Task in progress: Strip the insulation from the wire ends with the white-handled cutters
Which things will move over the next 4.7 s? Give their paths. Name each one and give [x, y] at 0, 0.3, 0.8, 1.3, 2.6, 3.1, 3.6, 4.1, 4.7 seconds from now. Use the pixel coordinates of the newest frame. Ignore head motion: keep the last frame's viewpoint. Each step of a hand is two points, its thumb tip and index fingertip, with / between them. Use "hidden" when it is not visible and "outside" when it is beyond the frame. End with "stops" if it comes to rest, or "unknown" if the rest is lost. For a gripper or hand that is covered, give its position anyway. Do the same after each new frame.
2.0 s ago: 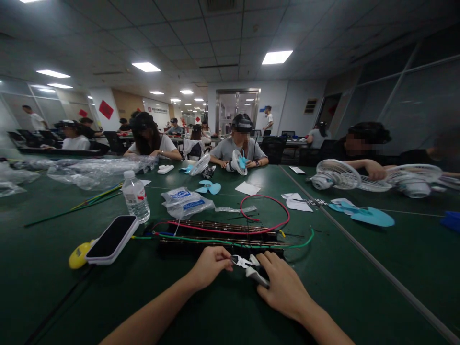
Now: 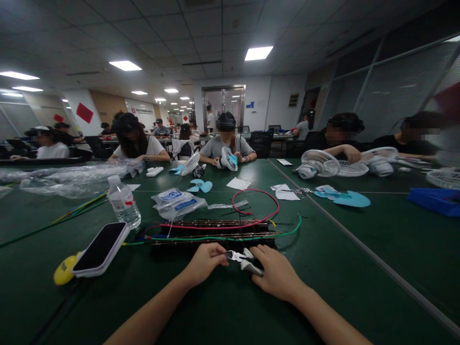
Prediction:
right hand: [257, 274]/[249, 254] [256, 275]/[249, 257] [255, 276]/[249, 258] [252, 275]/[249, 260] [253, 276]/[248, 255] [253, 274]/[247, 259] [254, 275]/[249, 255] [257, 278]/[250, 255] [258, 279]/[254, 265]

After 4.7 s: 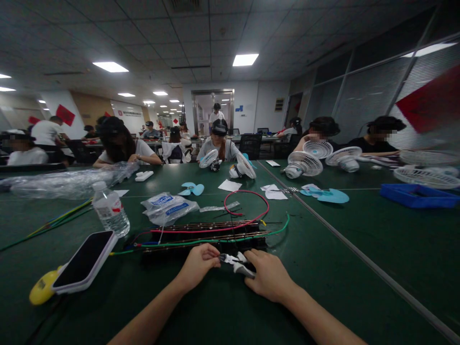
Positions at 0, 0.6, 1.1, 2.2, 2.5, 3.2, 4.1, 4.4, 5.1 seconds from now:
left hand: [219, 261]/[220, 255] [220, 259]/[216, 248] [219, 257]/[216, 248] [218, 257]/[214, 247] [219, 256]/[215, 247] [220, 253]/[215, 248] [219, 256]/[220, 255] stops
right hand: [250, 277]/[246, 264] [250, 275]/[242, 255] [249, 275]/[243, 258] stops

